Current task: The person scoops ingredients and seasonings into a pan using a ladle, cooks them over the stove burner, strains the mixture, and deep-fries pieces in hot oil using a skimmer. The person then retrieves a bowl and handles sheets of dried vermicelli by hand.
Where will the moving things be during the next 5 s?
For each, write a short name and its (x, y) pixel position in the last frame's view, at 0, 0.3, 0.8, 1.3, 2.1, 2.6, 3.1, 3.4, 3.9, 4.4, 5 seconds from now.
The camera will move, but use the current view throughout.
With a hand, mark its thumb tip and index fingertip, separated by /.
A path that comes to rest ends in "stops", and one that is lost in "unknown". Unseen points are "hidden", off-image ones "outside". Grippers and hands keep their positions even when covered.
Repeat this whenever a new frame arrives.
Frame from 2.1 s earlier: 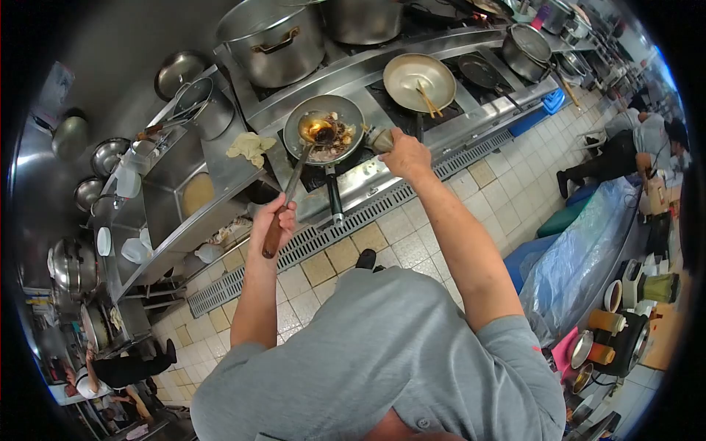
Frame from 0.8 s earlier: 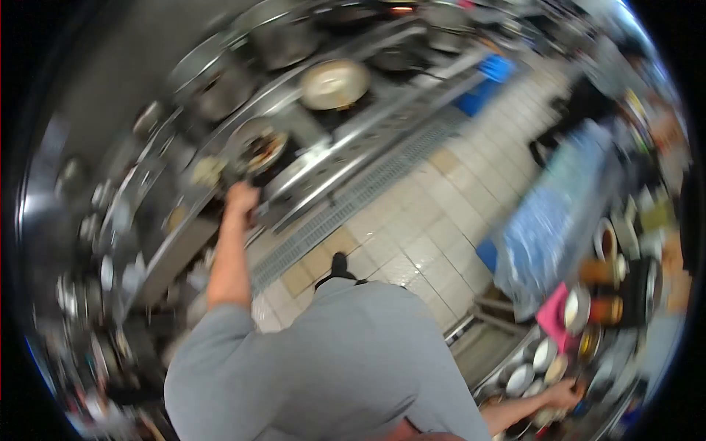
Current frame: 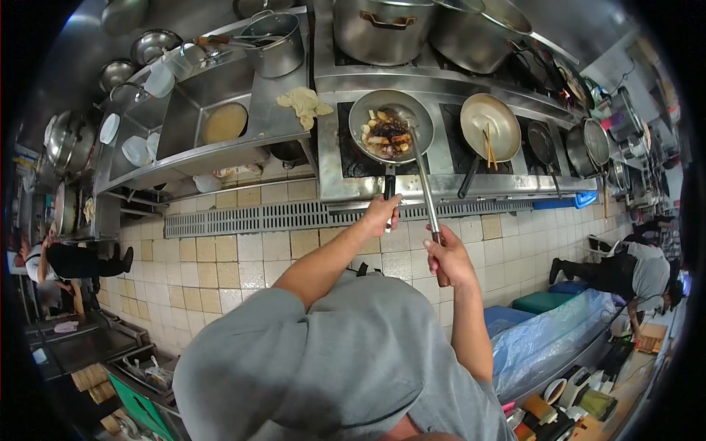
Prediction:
grey frying pan with black handle: (390, 128) (380, 134) (391, 140) (392, 158) (385, 118) (311, 119) (171, 144) (124, 154) (102, 154) (134, 124) (196, 97)
steel ladle with brown wooden handle: (426, 190) (450, 186) (458, 192) (478, 207) (478, 199) (344, 179) (171, 183) (131, 174) (112, 168) (129, 141) (148, 117)
left hand: (401, 197)/(396, 203) (378, 198)/(375, 208) (409, 210)/(406, 218) (411, 228)/(408, 233) (411, 192)/(406, 198) (302, 199)/(304, 199) (161, 202)/(165, 202) (130, 188)/(132, 188) (113, 179)/(115, 180) (125, 158)/(126, 158) (164, 137)/(165, 140)
right hand: (427, 243)/(427, 232) (462, 254)/(458, 239) (473, 251)/(467, 240) (486, 252)/(485, 246) (483, 245)/(482, 244) (355, 217)/(342, 211) (231, 156)/(231, 172) (197, 102)/(205, 107) (217, 52)/(219, 53) (196, 79)/(200, 76) (146, 132)/(146, 135)

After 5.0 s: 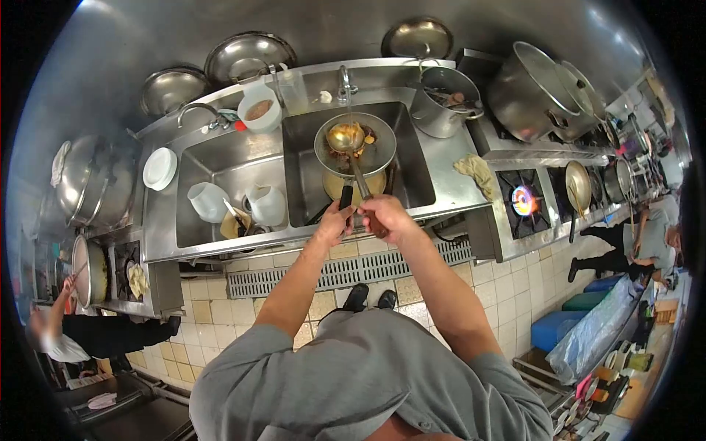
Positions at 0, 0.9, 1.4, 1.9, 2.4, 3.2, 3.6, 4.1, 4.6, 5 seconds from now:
grey frying pan with black handle: (355, 147) (356, 152) (357, 152) (349, 143) (353, 139) (353, 150) (373, 159) (472, 198) (535, 203) (536, 197)
steel ladle with brown wooden handle: (360, 180) (384, 174) (404, 183) (386, 175) (393, 180) (405, 173) (426, 199) (505, 266) (569, 251) (575, 233)
left hand: (354, 206)/(354, 208) (355, 211)/(352, 214) (354, 212)/(352, 211) (346, 207)/(341, 206) (352, 203)/(348, 201) (350, 217)/(348, 215) (358, 239)/(357, 231) (451, 270)/(451, 260) (534, 261)/(531, 256) (544, 254)/(540, 250)
right hand: (361, 203)/(361, 207) (409, 218)/(407, 205) (431, 241)/(428, 213) (399, 212)/(398, 187) (402, 215)/(407, 218) (419, 237)/(422, 227) (443, 269)/(447, 240) (522, 311)/(517, 298) (580, 289)/(579, 275) (582, 276)/(586, 260)

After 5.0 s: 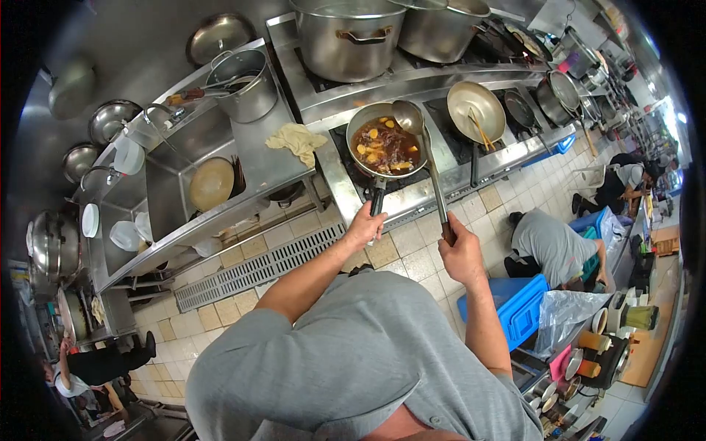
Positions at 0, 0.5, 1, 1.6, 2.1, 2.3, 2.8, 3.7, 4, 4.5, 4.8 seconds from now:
steel ladle with brown wooden handle: (434, 174) (413, 190) (404, 183) stops
mesh skimmer with wooden handle: (567, 95) (567, 95) (567, 95) (567, 95) (567, 95) (567, 95) (567, 95) (567, 95) (571, 62) (540, 40) (535, 40)
left hand: (387, 216)/(383, 210) (350, 212)/(353, 214) (157, 129)/(160, 128) (179, 109)/(191, 109) (194, 143)/(199, 141) (226, 171)/(225, 173) (321, 297)/(314, 299) (464, 225)/(459, 229) (491, 250)/(484, 254) (514, 255)/(507, 260) (517, 248)/(511, 254)
right hand: (443, 242)/(451, 214) (426, 228)/(426, 213) (508, 232)/(513, 227) (397, 357)/(398, 358) (414, 372)/(410, 373) (431, 359)/(437, 360) (515, 265)/(526, 259) (592, 138)/(588, 142) (593, 115)/(592, 114) (559, 72)/(560, 75) (558, 67)/(559, 70)

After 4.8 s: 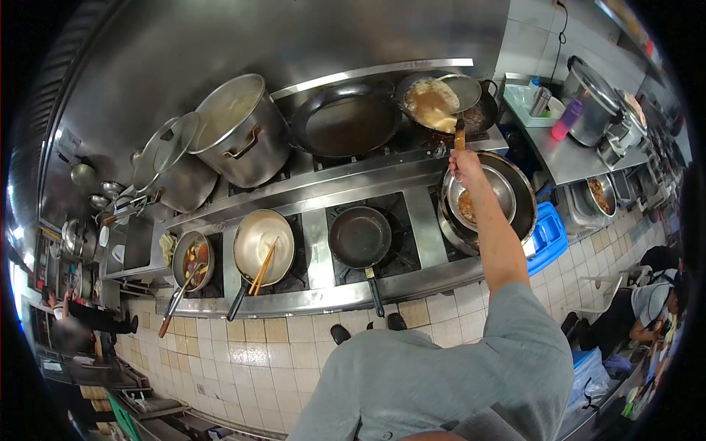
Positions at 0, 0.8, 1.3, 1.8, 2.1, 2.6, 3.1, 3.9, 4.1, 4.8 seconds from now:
mesh skimmer with wooden handle: (459, 97) (445, 111) (517, 162) (526, 112) (486, 88) (457, 117) (482, 137) (477, 194) stops
clump of pale fried bits: (432, 101) (431, 105) (514, 158) (480, 207) (480, 207) (480, 207) (480, 207) hidden hidden hidden
fried battered strips: hidden hidden (466, 122) (466, 122) (466, 122) (452, 112) (476, 129) (473, 185) stops
left hand: (302, 392)/(302, 392) (287, 394)/(286, 394) (274, 372)/(272, 365) (282, 349)/(282, 349) (288, 385)/(288, 382) (303, 400)/(299, 396) (319, 353)/(318, 353) (488, 271)/(476, 270) (508, 272)/(500, 274) (551, 275)/(546, 274)
right hand: (452, 149)/(453, 155) (461, 172)/(457, 175) (527, 314)/(532, 304) (528, 262)/(537, 246) (518, 162)/(524, 159) (495, 168)/(493, 172) (527, 239)/(515, 234) (582, 337)/(579, 332) (598, 341)/(595, 340) (610, 288)/(607, 287)

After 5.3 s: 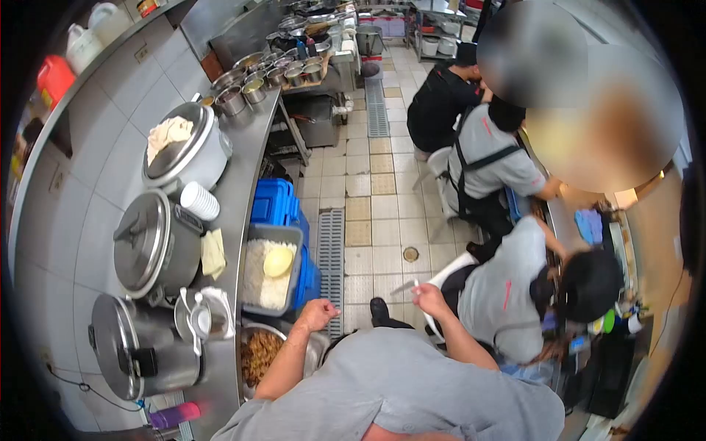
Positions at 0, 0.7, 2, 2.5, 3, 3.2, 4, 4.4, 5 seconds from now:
left hand: (338, 311)/(330, 314) (339, 96)/(337, 99) (429, 9)/(430, 9) outside outside outside outside outside outside
right hand: (419, 294)/(415, 292) (413, 132)/(415, 138) (454, 31)/(453, 32) (465, 3)/(465, 5) (493, 13)/(492, 13) (490, 3)/(488, 4) (474, 9)/(474, 11) (464, 2)/(465, 3) outside

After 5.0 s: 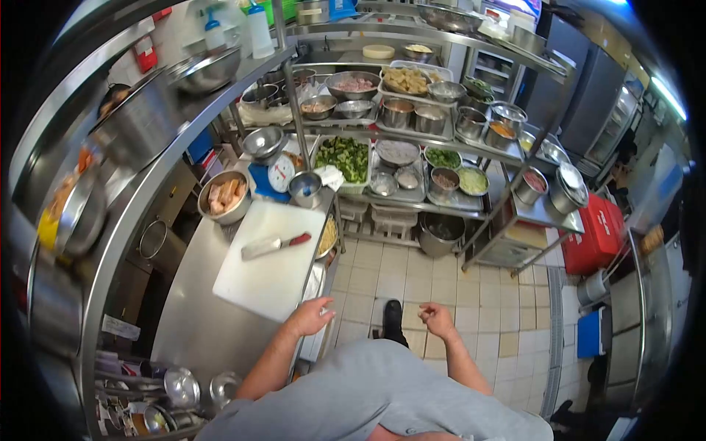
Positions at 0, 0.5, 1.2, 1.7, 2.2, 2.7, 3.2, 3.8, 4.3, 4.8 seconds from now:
pale yellow food pieces: hidden hidden hidden hidden hidden (400, 77) (312, 361) (311, 337) (427, 74) hidden
left hand: (333, 315)/(330, 302) (357, 247)/(344, 244) (376, 257)/(361, 261) (383, 283)/(370, 289) (389, 322)/(383, 326) (413, 384)/(410, 388) outside outside (376, 429)/(374, 434) (363, 369)/(364, 374)
right hand: (422, 311)/(423, 304) (429, 67)/(426, 64) (415, 70)/(409, 65) (430, 72)/(421, 67) (426, 66)/(421, 62) (400, 74)/(387, 75) (310, 344)/(285, 358) (300, 313)/(293, 331) (421, 74)/(428, 80) (408, 64)/(408, 62)

